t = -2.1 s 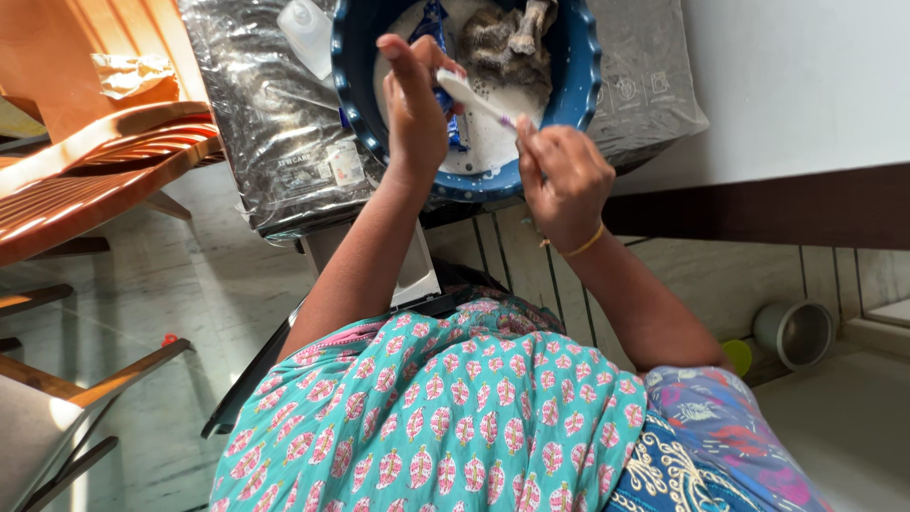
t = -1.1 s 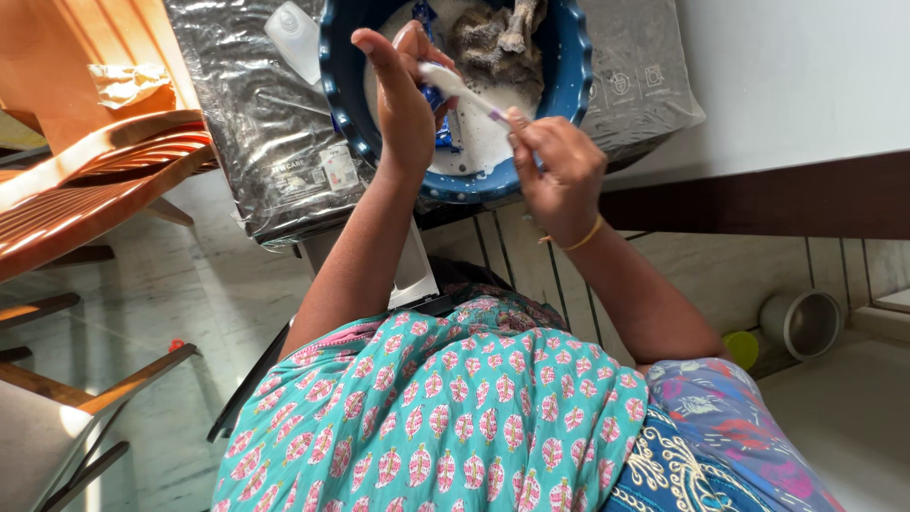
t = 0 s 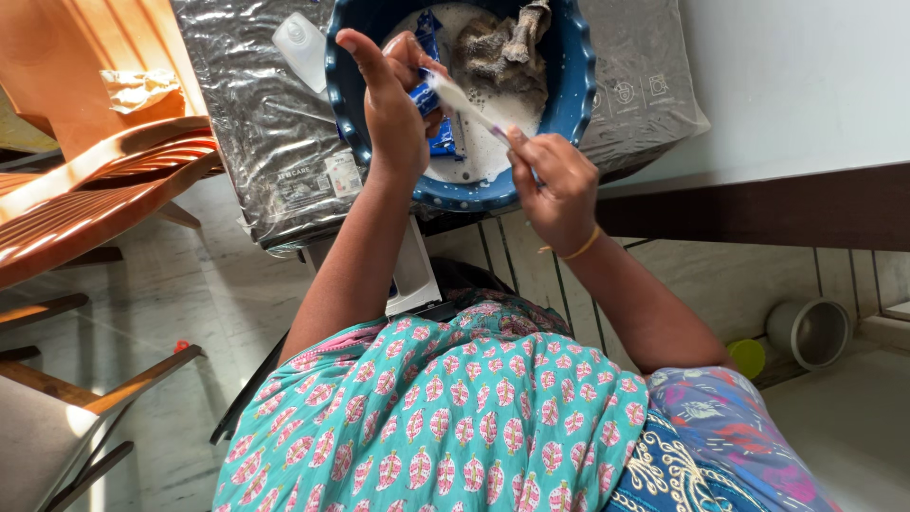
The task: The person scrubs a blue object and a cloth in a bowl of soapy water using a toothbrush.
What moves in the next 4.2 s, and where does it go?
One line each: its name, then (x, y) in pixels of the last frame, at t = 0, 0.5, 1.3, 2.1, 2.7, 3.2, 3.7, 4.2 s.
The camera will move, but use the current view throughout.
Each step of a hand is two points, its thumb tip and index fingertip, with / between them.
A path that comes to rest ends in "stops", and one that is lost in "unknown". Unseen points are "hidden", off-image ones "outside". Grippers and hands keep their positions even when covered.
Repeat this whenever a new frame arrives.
white and purple toothbrush: (498, 132) (494, 116) (470, 69) (502, 140) (499, 118) (508, 145) (539, 113) (521, 109)
small blue plastic tube: (425, 95) (423, 83) (447, 89) (435, 87) (440, 89) (438, 81) (439, 70) (438, 92)
left hand: (347, 56)/(423, 80) (353, 52)/(457, 55) (392, 62)/(432, 26) (425, 44)/(447, 74) (418, 29)/(446, 63) (417, 25)/(446, 60) (382, 23)/(453, 53) (370, 60)/(439, 92)
right hand: (516, 147)/(513, 123) (512, 135)/(507, 109) (475, 99)/(480, 88) (516, 149)/(506, 117) (520, 142)/(506, 114) (524, 152)/(509, 126) (549, 133)/(541, 105) (531, 130)/(520, 102)

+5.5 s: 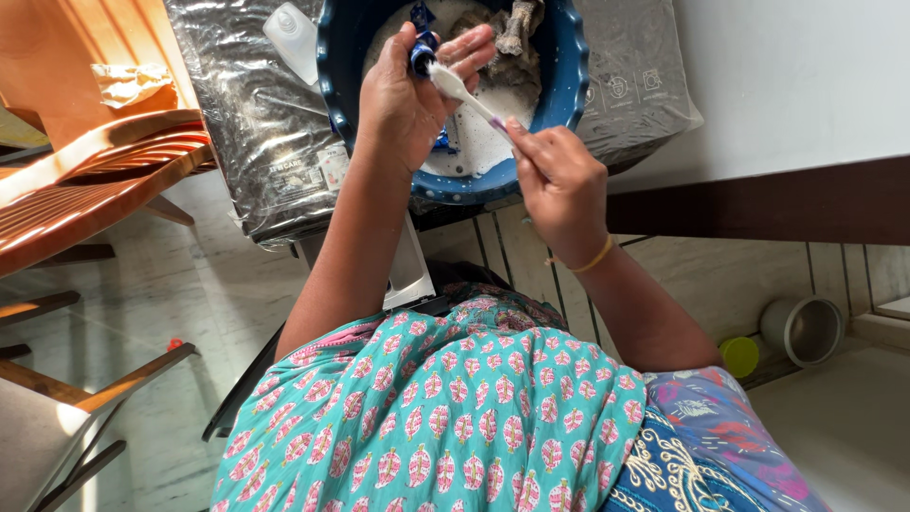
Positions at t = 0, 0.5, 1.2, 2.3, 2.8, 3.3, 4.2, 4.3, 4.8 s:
white and purple toothbrush: (498, 125) (467, 109) (469, 100) (472, 100) (470, 105) (460, 132) (463, 130) (462, 138) (464, 143)
small blue plastic tube: (422, 55) (430, 64) (424, 51) (431, 56) (430, 58) (416, 66) (418, 63) (412, 75) (423, 78)
left hand: (403, 28)/(433, 44) (420, 27)/(423, 37) (423, 20)/(436, 24) outside/(431, 35) (426, 3)/(445, 13) (413, 8)/(422, 36) (424, 2)/(429, 31) (414, 9)/(425, 38) (428, 14)/(437, 48)
right hand: (522, 148)/(511, 116) (485, 135)/(477, 113) (484, 121)/(478, 107) (476, 117)/(471, 117) (475, 121)/(460, 133) (471, 130)/(464, 159) (474, 128)/(472, 152) (478, 130)/(473, 159) (485, 126)/(491, 167)

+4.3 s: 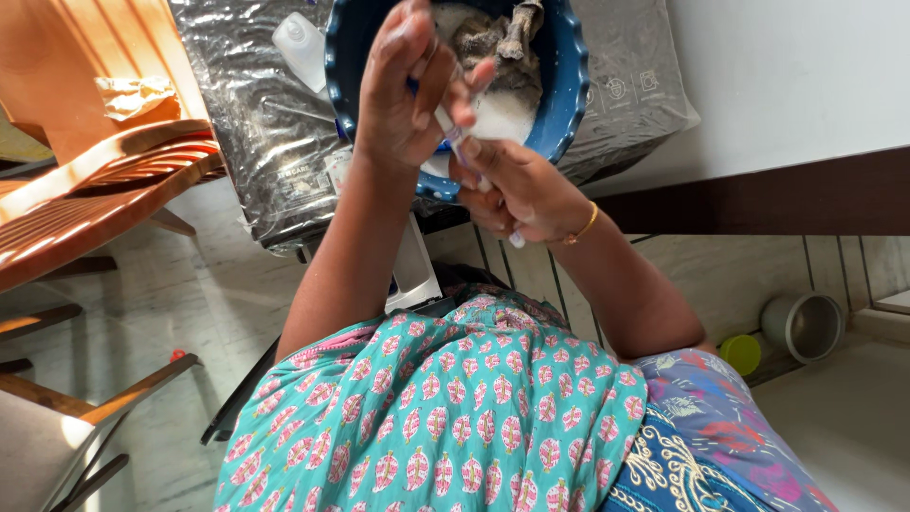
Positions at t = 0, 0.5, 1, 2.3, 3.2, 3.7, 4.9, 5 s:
white and purple toothbrush: (462, 145) (465, 150) (464, 147) (469, 125) (483, 120) (467, 103) (571, 89) (565, 98)
small blue plastic tube: (412, 84) (423, 87) (423, 85) (425, 52) (396, 46) (419, 52) hidden hidden
left hand: (413, 21)/(425, 48) (428, 25)/(436, 57) (424, 24)/(432, 56) outside/(418, 31) (373, 5)/(399, 34) (397, 6)/(415, 34) (467, 106)/(482, 86) (470, 117)/(488, 89)
right hand: (478, 137)/(474, 165) (485, 133)/(491, 173) (475, 132)/(475, 170) (477, 126)/(455, 102) (488, 141)/(477, 96) (476, 123)/(464, 85) (578, 97)/(575, 85) (575, 101)/(572, 89)

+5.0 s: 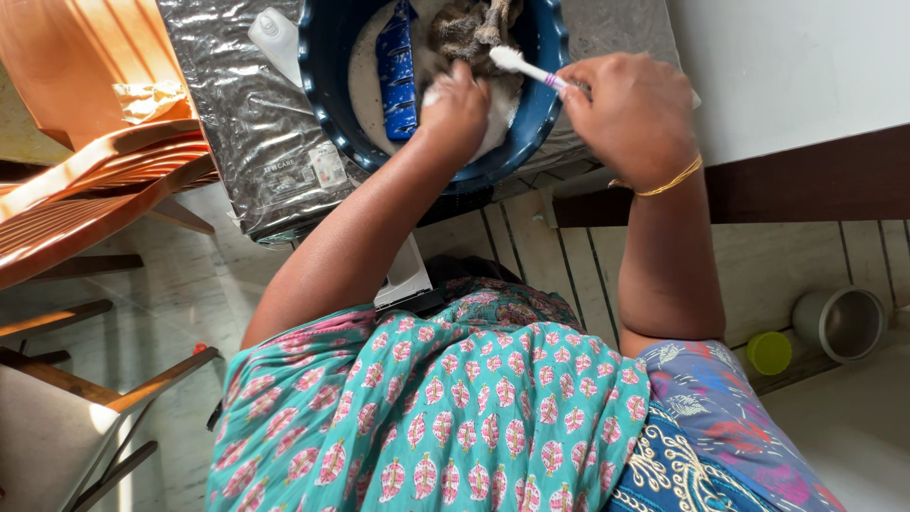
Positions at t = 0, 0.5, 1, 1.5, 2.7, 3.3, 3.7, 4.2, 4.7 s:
white and purple toothbrush: (557, 84) (554, 92) (513, 108) (470, 102) (462, 127) (479, 117) (450, 100) (444, 92) (450, 99)
small blue plastic tube: hidden hidden (443, 62) (442, 47) hidden (357, 5) (380, 16) (411, 40) (377, 22)
left hand: (466, 108)/(484, 79) (492, 95)/(479, 94) (440, 13)/(453, 51) outside/(436, 28) outside/(412, 35) outside outside outside/(406, 16) outside
right hand: (567, 87)/(564, 75) (565, 95)/(562, 84) (528, 127)/(516, 99) (475, 102)/(476, 109) (462, 101)/(468, 125) (471, 121)/(479, 121) (458, 117)/(450, 59) (445, 96)/(435, 79) (444, 110)/(447, 74)

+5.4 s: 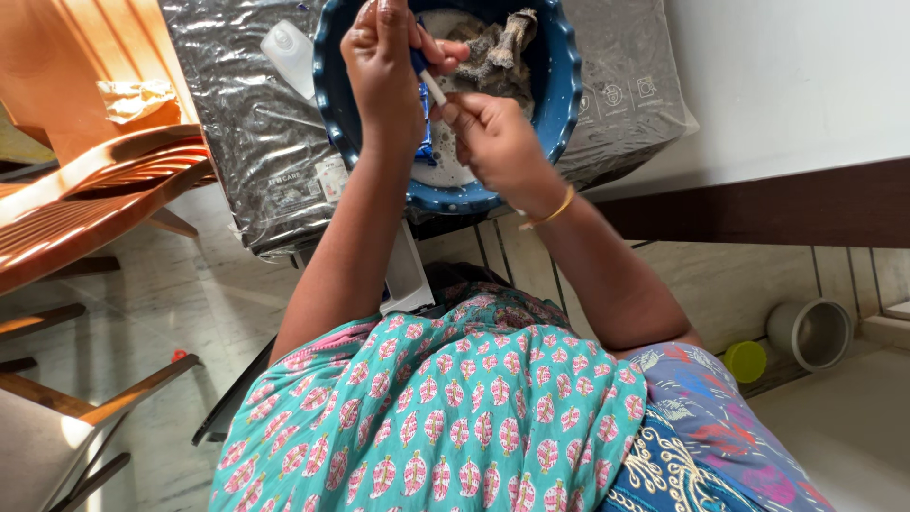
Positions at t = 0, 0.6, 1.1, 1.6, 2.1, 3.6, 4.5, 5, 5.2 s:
white and purple toothbrush: (446, 108) (503, 94) (456, 117) (497, 91) (495, 102) (512, 139) stops
small blue plastic tube: (417, 60) (374, 31) (401, 66) (415, 86) (422, 82) hidden hidden hidden hidden
long blue plastic tray insert: (424, 114) (424, 114) (424, 114) (424, 114) (424, 114) (435, 52) (457, 61) (451, 28) (447, 21)
left hand: outside/(413, 37) outside/(369, 8) (328, 7)/(389, 43) (353, 41)/(408, 39) (374, 62)/(409, 10) (410, 74)/(404, 59) (416, 69)/(413, 53) (416, 25)/(419, 6) (415, 10)/(416, 0)
right hand: (448, 102)/(435, 106) (499, 99)/(494, 85) (454, 117)/(454, 106) (489, 97)/(485, 98) (482, 112)/(476, 112) (525, 139)/(520, 139) (517, 142)/(517, 143) (509, 150)/(510, 143) (511, 145)/(508, 144)

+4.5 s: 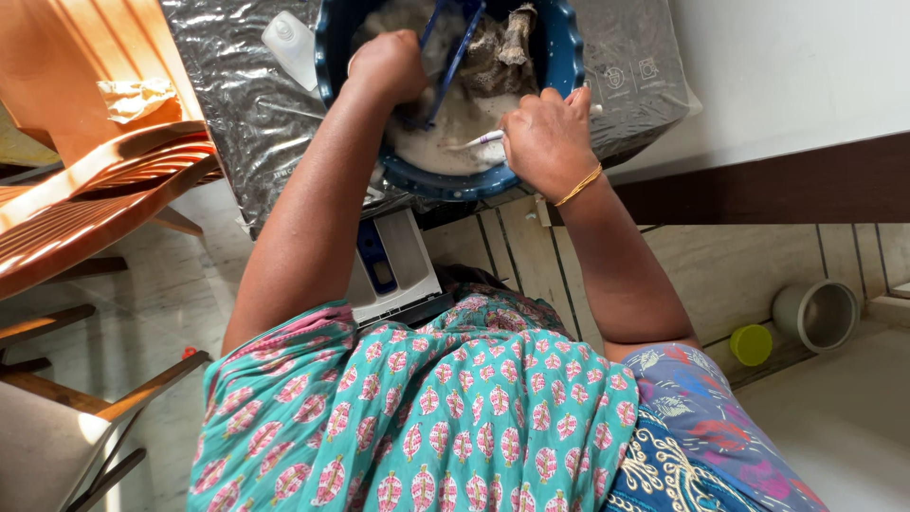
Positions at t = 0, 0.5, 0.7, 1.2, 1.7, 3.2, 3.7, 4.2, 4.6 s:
white and purple toothbrush: (503, 134) (499, 133) (497, 135) (494, 137) (496, 137) (482, 133) (481, 141) stops
long blue plastic tray insert: (446, 54) (438, 20) (433, 13) (435, 15) (435, 32) (433, 17) (431, 32) (451, 40) (446, 49)
grey-brown cloth: (499, 54) (499, 54) (499, 54) (499, 54) (499, 54) (499, 54) (499, 54) (499, 54) (476, 85)
left hand: (407, 62)/(405, 46) (405, 16)/outside (404, 0)/outside (393, 7)/outside (412, 79)/(426, 11) (398, 16)/outside (406, 66)/(398, 2) (427, 79)/(423, 37) (421, 73)/(404, 55)
right hand: (511, 137)/(511, 137) (504, 145)/(505, 138) (505, 140)/(502, 139) (500, 148)/(500, 133) (494, 150)/(492, 132) (499, 141)/(503, 121) (499, 97)/(504, 77) (496, 86)/(499, 62) (480, 69)/(474, 43)

